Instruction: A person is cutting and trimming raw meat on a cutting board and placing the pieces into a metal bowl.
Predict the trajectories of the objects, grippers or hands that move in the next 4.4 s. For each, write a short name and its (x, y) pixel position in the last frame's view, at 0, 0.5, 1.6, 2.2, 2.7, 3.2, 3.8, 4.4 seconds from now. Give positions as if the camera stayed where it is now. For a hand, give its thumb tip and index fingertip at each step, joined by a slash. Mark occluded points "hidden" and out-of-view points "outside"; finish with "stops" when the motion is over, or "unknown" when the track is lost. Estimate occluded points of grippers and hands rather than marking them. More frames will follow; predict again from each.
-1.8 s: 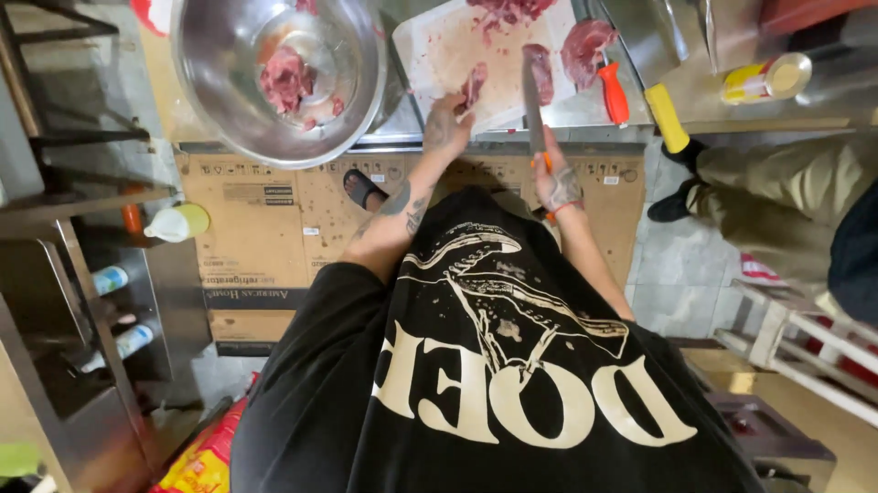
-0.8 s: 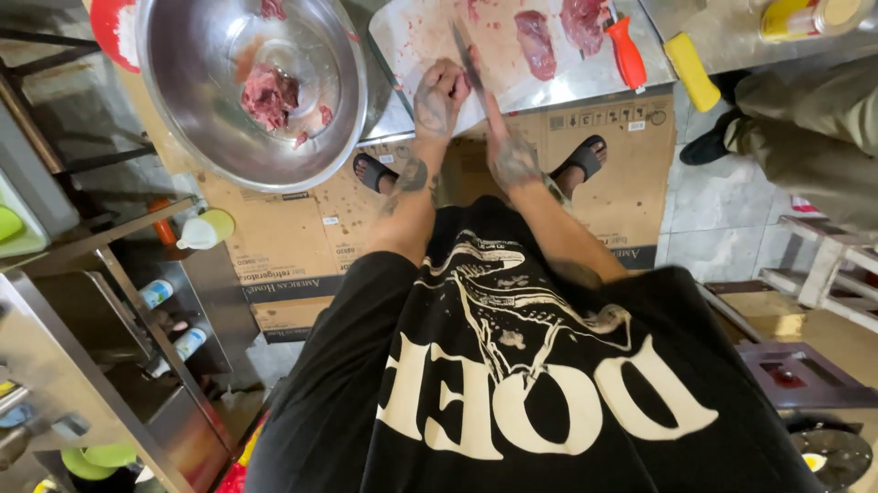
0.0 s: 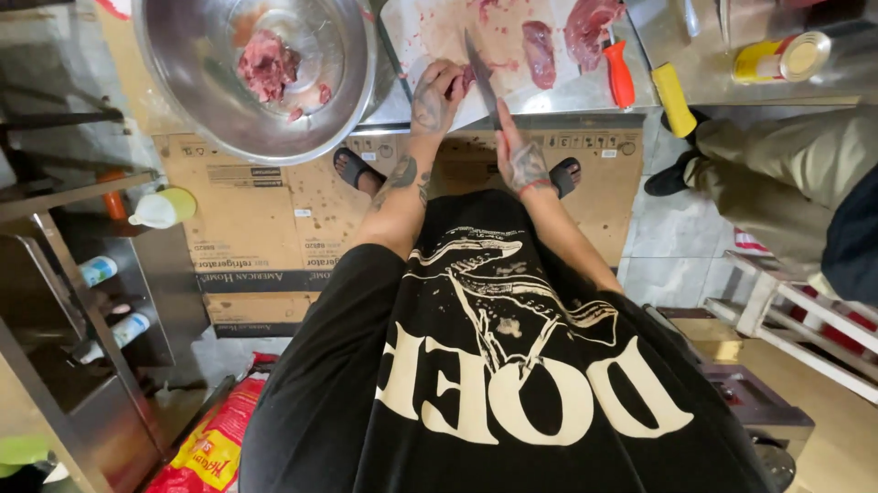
orange-handled knife: (487, 90) (493, 109) (492, 95) (493, 110) (490, 127) (497, 166) (498, 119) (477, 113)
left hand: (457, 79)/(464, 73) (473, 89)/(477, 69) (469, 87)/(479, 80) (460, 85)/(476, 87) (454, 89)/(473, 90) (452, 86)/(458, 85) (449, 78)/(449, 73) (455, 84)/(458, 78)
right hand: (504, 133)/(506, 98) (497, 136)/(506, 104) (494, 129)/(503, 98) (498, 136)/(503, 108) (495, 147)/(498, 117) (511, 185)/(508, 156) (507, 141)/(509, 110) (481, 141)/(490, 110)

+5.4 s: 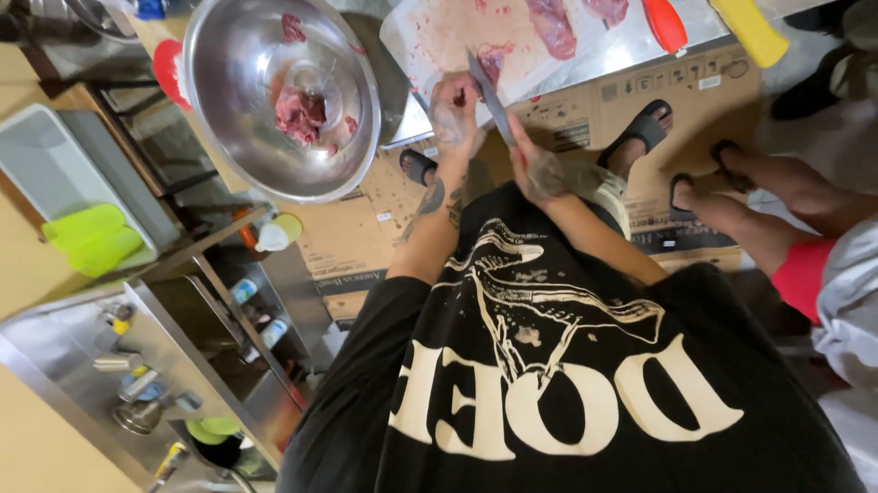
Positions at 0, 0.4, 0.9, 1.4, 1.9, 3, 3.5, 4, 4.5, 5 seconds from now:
orange-handled knife: (499, 118) (507, 101) (538, 85) (539, 80) (582, 90) (568, 99) (525, 90) (512, 94) (514, 96) (514, 102)
small dark red meat piece: (487, 68) (484, 76) (487, 79) (494, 61) (490, 36) (479, 50) (484, 56) (498, 49) stops
left hand: (467, 87)/(470, 84) (466, 104)/(468, 68) (475, 121)/(478, 80) (491, 59)/(493, 37) (497, 51)/(491, 52) (480, 58)/(479, 55) (476, 98)/(486, 68) (481, 81)/(487, 71) (473, 83)/(482, 73) (465, 83)/(481, 76)
right hand: (512, 147)/(510, 112) (528, 133)/(525, 96) (545, 116)/(543, 77) (554, 114)/(555, 75) (586, 123)/(600, 79) (570, 130)/(585, 87) (535, 104)/(534, 69) (527, 103)/(518, 73) (528, 108)/(518, 81) (529, 116)/(520, 86)

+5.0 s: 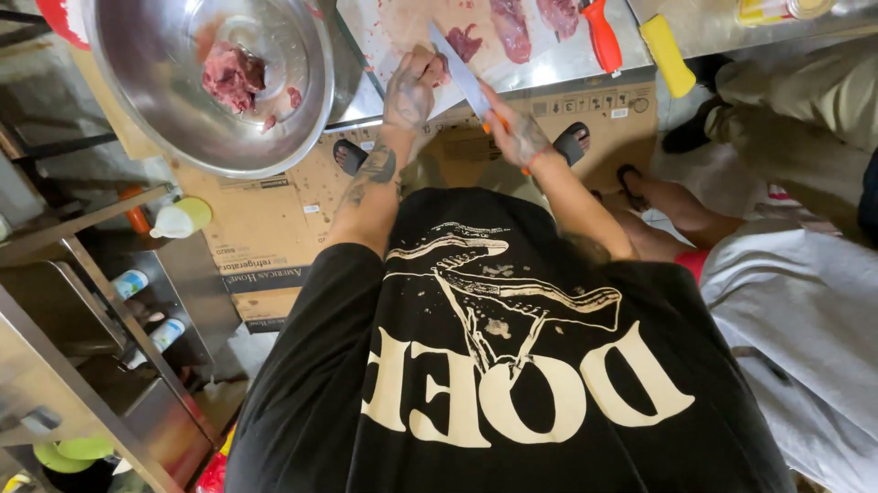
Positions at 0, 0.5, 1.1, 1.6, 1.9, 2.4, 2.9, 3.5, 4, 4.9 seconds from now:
orange-handled knife: (476, 96) (494, 122) (463, 91) (448, 67) (446, 73) (569, 149) (591, 184) (592, 155) (587, 151) (583, 137)
small dark red meat piece: (460, 47) (452, 52) (455, 44) (460, 42) (455, 48) (462, 39) outside outside (446, 8) hidden
left hand: (425, 70)/(442, 66) (437, 77)/(444, 65) (436, 77)/(442, 70) (434, 72)/(438, 74) (434, 74)/(439, 72) (442, 67)/(452, 41) outside outside outside outside
right hand: (490, 111)/(482, 81) (507, 140)/(506, 110) (480, 112)/(474, 81) (470, 100)/(460, 67) (473, 109)/(466, 74) (572, 168)/(582, 137) (589, 195)/(607, 169) (592, 168)/(611, 139) (588, 164)/(607, 134) (581, 158)/(595, 132)

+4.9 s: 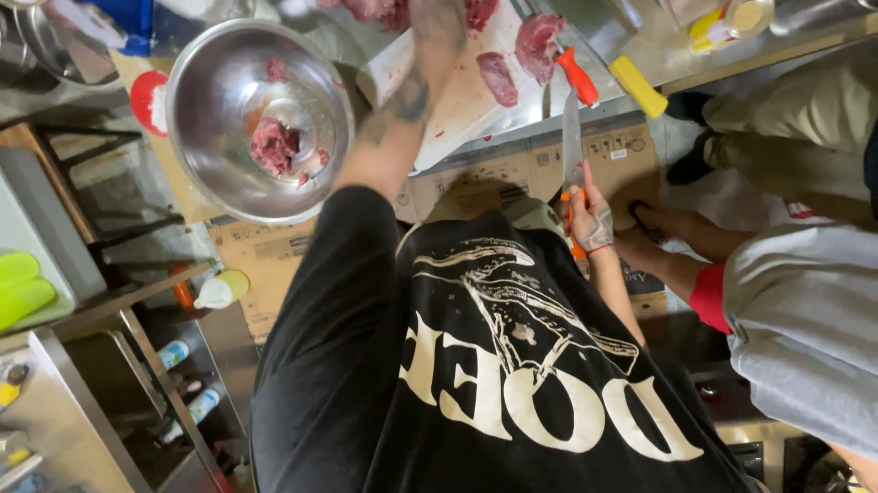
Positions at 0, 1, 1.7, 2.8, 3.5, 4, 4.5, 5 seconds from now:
orange-handled knife: (572, 171) (545, 165) (542, 179) (528, 163) (475, 140) (474, 146) (468, 138) (465, 145)
oblong raw meat piece: (497, 79) (441, 103) (449, 106) (452, 107) (460, 122) (456, 119) (457, 117) (460, 124)
left hand: (481, 17)/outside (439, 78)/(433, 73) (441, 113)/(446, 105) (445, 144)/(452, 131) (461, 111)/(461, 80) stops
right hand: (573, 189)/(583, 166) (548, 177)/(557, 147) (546, 192)/(554, 164) (531, 192)/(534, 183) (482, 164)/(486, 145) (483, 169)/(483, 152) (478, 171)/(479, 152) (477, 175)/(475, 155)

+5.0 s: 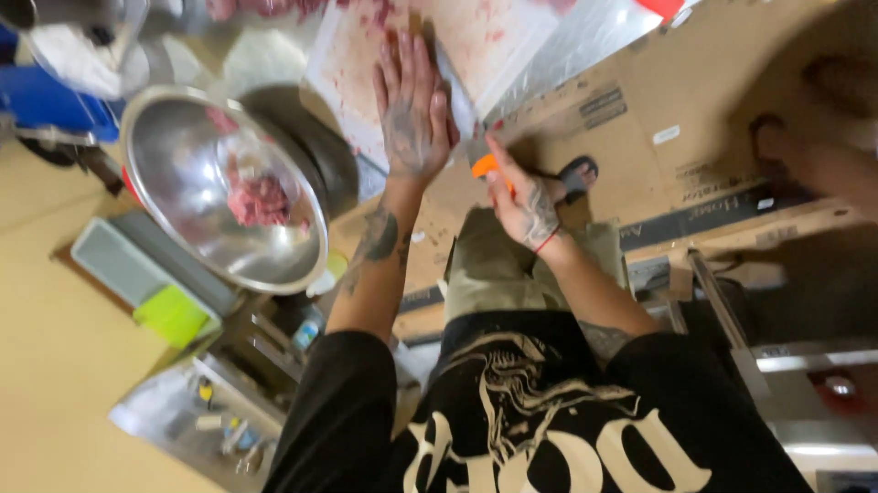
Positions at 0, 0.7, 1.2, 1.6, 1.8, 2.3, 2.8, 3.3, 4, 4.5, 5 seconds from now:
orange-handled knife: (469, 134) (463, 137) (461, 136) (459, 149) (460, 154) (493, 226) (576, 219) (500, 182) (453, 160) (448, 158) (455, 178)
oblong raw meat piece: (447, 112) (436, 92) (443, 97) (443, 105) (444, 109) (434, 120) (438, 106) (428, 112) (409, 103) (413, 94) (417, 102)
left hand: (437, 97)/(418, 42) (438, 94)/(416, 40) (441, 98)/(416, 41) (441, 99)/(412, 40) (442, 101)/(413, 44) (408, 113)/(378, 51) (433, 110)/(421, 84) (412, 112)/(402, 98) (408, 113)/(409, 112) (413, 114)/(415, 107) (407, 118)/(410, 124)
right hand: (495, 177)/(490, 141) (485, 181)/(482, 144) (477, 176)/(476, 138) (476, 187)/(475, 150) (479, 197)/(477, 160) (523, 265)/(518, 232) (586, 258)/(594, 221) (515, 227)/(518, 188) (475, 207)/(474, 174) (465, 204)/(465, 169) (479, 231)/(478, 196)

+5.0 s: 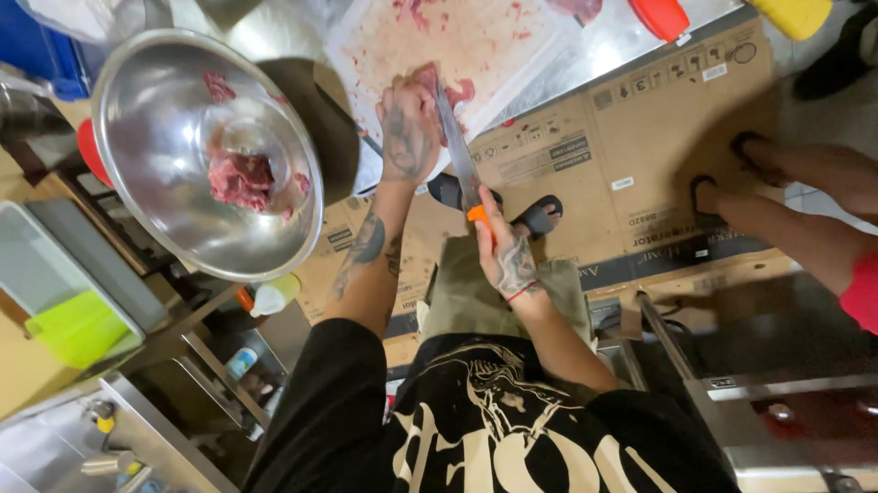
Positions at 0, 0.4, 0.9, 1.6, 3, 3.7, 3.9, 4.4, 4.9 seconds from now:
orange-handled knife: (464, 171) (487, 182) (453, 151) (475, 206) (523, 170) (528, 143) (533, 138) (587, 143) (587, 167)
oblong raw meat piece: (436, 93) (432, 107) (426, 96) (428, 101) (407, 115) (404, 98) (402, 95) (411, 51) (453, 69)
left hand: (424, 108)/(426, 113) (409, 103)/(394, 91) (425, 108)/(414, 97) (405, 111)/(405, 106) (396, 130)/(392, 129) (419, 112)/(386, 92) (416, 73)/(402, 79) (421, 68)/(389, 53) (458, 81)/(447, 49)
right hand: (482, 226)/(484, 191) (501, 232)/(508, 194) (471, 201)/(470, 163) (495, 253)/(491, 220) (544, 216)/(533, 206) (536, 186)/(537, 139) (554, 185)/(549, 140) (605, 186)/(617, 137) (607, 214)/(605, 197)

